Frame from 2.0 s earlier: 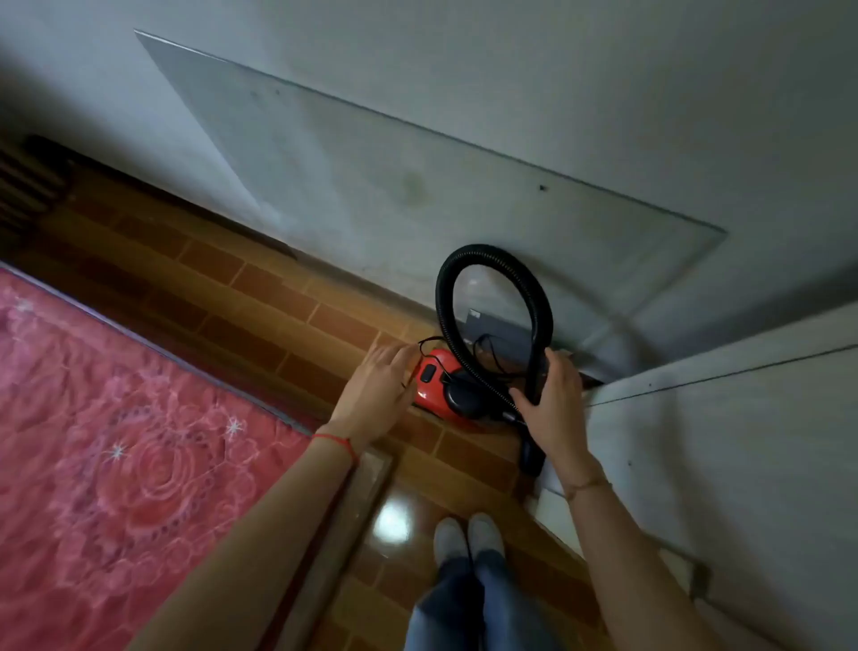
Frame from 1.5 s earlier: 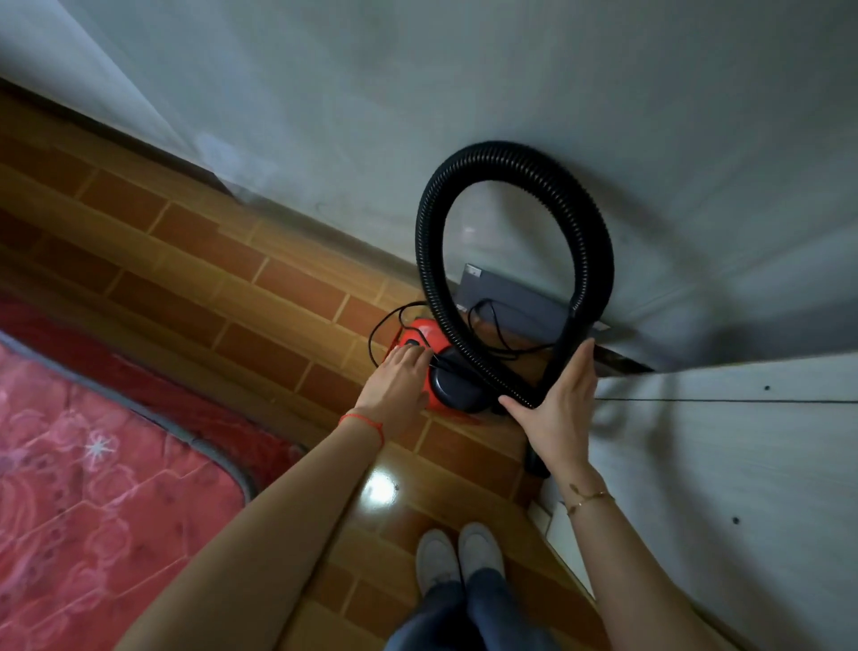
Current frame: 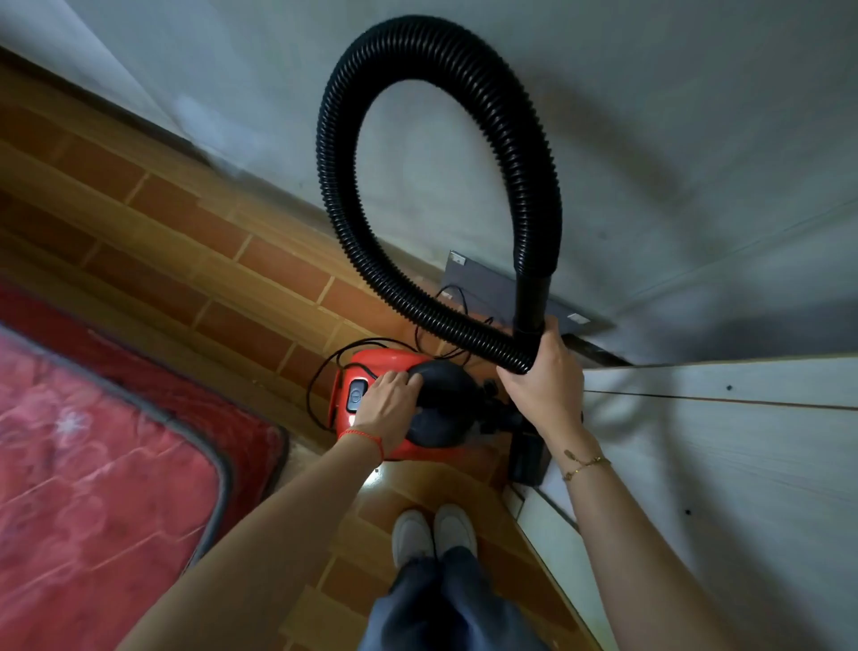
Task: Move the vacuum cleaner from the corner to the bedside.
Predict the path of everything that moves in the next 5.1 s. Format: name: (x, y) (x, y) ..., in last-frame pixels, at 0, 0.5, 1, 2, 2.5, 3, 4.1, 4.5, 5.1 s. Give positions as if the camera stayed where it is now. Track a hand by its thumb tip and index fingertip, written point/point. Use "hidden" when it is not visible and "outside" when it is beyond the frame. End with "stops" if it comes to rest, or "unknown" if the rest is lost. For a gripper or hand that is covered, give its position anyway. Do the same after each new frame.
red and black canister vacuum cleaner: (422, 404) (402, 463) outside hidden hidden hidden hidden hidden outside
black vacuum hose with wand and floor nozzle: (535, 275) (609, 157) hidden hidden hidden hidden hidden hidden hidden
left hand: (415, 396)/(416, 376) (399, 445)/(387, 413) outside/(222, 649) unknown
right hand: (499, 355)/(524, 332) (524, 360)/(590, 317) unknown

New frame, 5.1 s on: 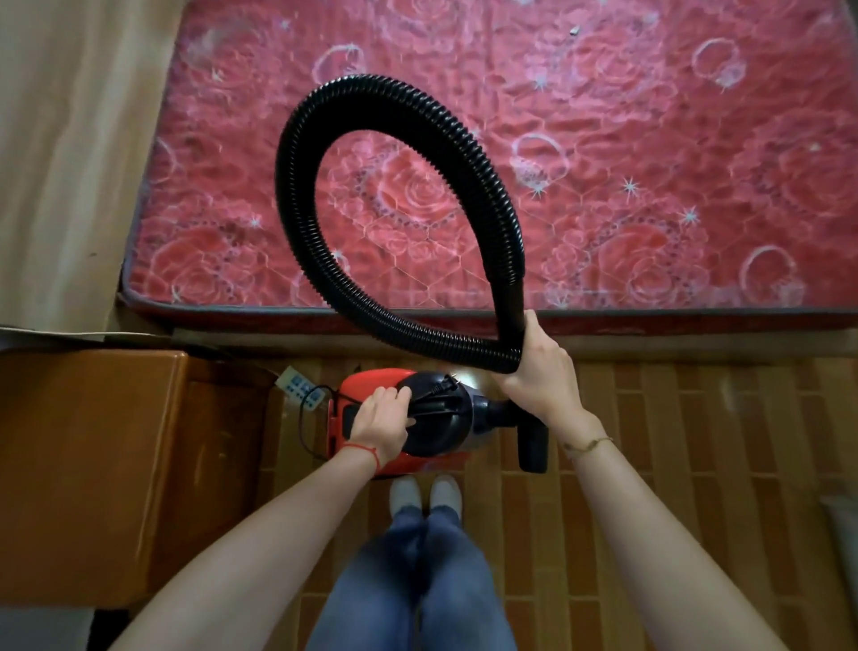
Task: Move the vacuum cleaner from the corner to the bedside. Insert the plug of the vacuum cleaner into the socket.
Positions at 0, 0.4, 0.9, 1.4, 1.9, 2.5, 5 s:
red and black canister vacuum cleaner: (416, 419) (432, 410) (434, 401) (437, 400) (437, 389) stops
black vacuum hose with wand and floor nozzle: (505, 278) (496, 313) (490, 321) (491, 317) (490, 307) (494, 315) (494, 315)
black power plug with cord: (444, 385) (444, 385) (436, 390) (427, 396) (417, 402) (380, 376) (306, 398)
left hand: (408, 410)/(406, 399) (423, 405)/(426, 394) (433, 395)/(433, 379) (437, 398)/(435, 387) (396, 401)/(410, 392) (355, 403)/(356, 412) unknown
right hand: (496, 363)/(512, 333) (486, 369)/(503, 350) (477, 364)/(493, 348) (474, 363)/(494, 345) (463, 377)/(504, 334) (366, 388)/(368, 386) (292, 396)/(294, 387)

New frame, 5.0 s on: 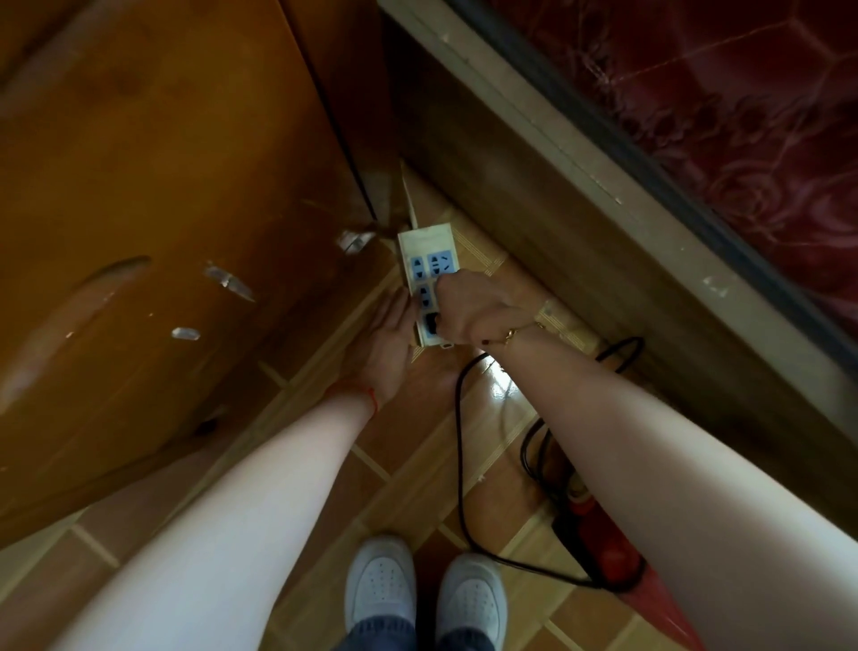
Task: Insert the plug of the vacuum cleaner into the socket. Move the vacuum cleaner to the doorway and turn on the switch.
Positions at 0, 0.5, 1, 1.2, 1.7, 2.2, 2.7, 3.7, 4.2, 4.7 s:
red and black canister vacuum cleaner: (630, 570) (630, 570) (630, 570) (630, 570) (630, 570) (630, 570) (630, 570) (638, 516) (658, 546) outside
right hand: (432, 308)/(443, 290) (436, 307)/(434, 302) (476, 342)/(495, 278) (584, 389)/(616, 281) unknown

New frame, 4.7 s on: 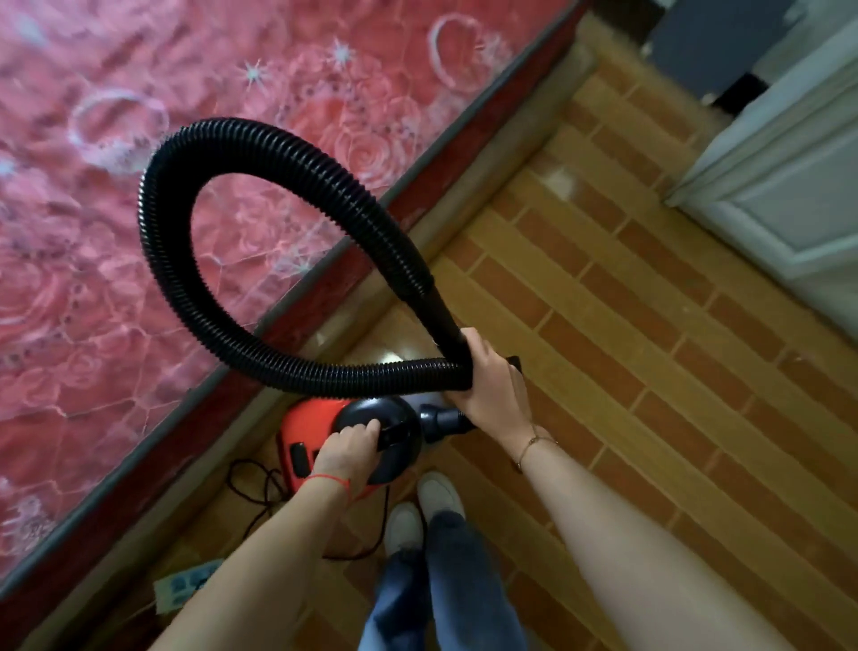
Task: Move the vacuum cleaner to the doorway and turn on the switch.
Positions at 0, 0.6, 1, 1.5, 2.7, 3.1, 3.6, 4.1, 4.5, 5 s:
red and black canister vacuum cleaner: (366, 435) (503, 462) (619, 536) outside outside outside outside stops
black vacuum hose with wand and floor nozzle: (417, 291) (780, 422) outside outside outside outside outside outside outside outside
left hand: (372, 441)/(373, 432) (546, 491)/(549, 466) (682, 588)/(679, 566) outside outside outside outside outside outside outside
right hand: (450, 377)/(451, 346) (700, 514)/(740, 475) outside outside outside outside outside outside outside outside

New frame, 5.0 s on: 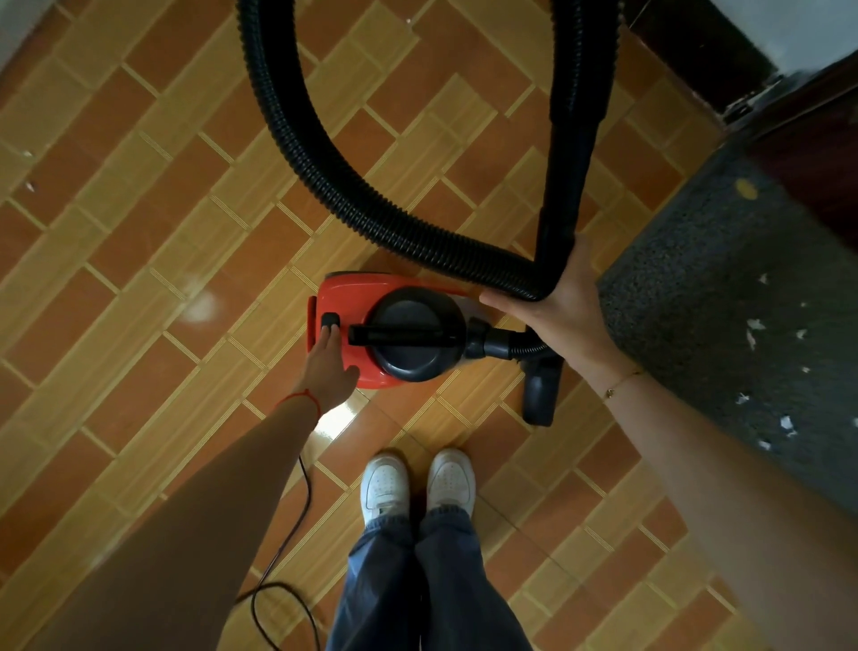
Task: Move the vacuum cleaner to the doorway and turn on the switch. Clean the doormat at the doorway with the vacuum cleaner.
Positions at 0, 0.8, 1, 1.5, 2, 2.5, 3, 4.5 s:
black vacuum hose with wand and floor nozzle: (576, 128) (553, 122) (561, 131) (615, 82) outside outside (697, 333) outside
left hand: (351, 366)/(331, 321) (327, 365)/(332, 320) (323, 345)/(340, 322) (306, 176)/(348, 188) outside unknown
right hand: (482, 294)/(544, 237) (478, 296)/(529, 232) (501, 263)/(530, 234) (533, 154)/(556, 139) (729, 23)/outside (718, 219)/(738, 170) (614, 363)/(615, 331) outside

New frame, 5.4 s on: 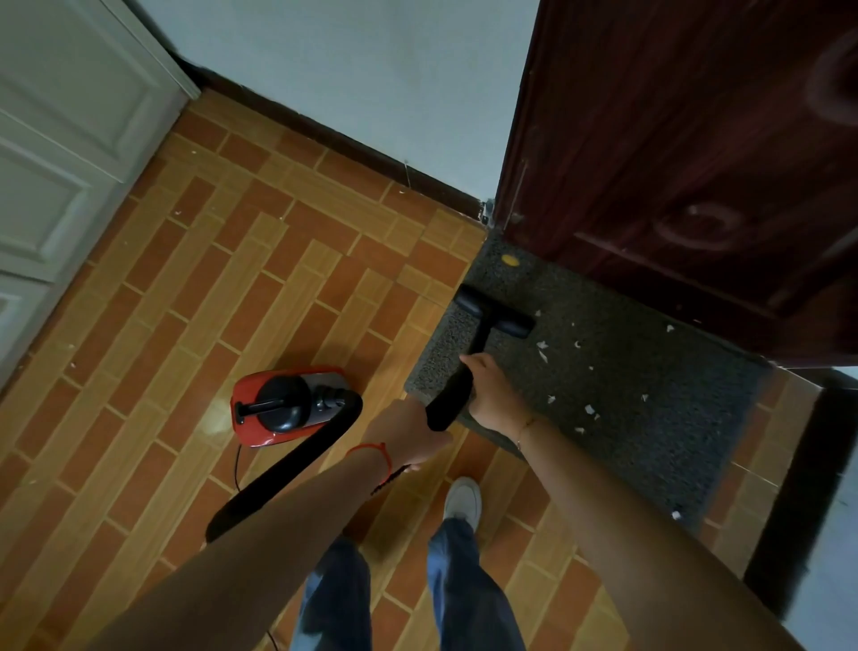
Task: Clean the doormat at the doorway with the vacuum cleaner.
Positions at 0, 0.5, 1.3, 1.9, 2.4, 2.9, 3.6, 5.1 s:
black vacuum hose with wand and floor nozzle: (453, 395) (423, 446) (401, 482) (520, 385) (543, 363) (496, 440) (433, 556) (569, 352)
left hand: (443, 435)/(430, 449) (411, 477)/(399, 482) (385, 513)/(374, 511) (515, 409)/(508, 416) (542, 385)/(534, 392) (489, 466)/(487, 476) (424, 601)/(412, 595) (572, 376)/(563, 379)
right hand: (472, 399)/(461, 354) (442, 431)/(427, 421) (422, 466)/(411, 456) (530, 373)/(520, 371) (548, 350)/(536, 347) (506, 420)/(496, 418) (451, 537)/(435, 525) (577, 337)/(559, 337)

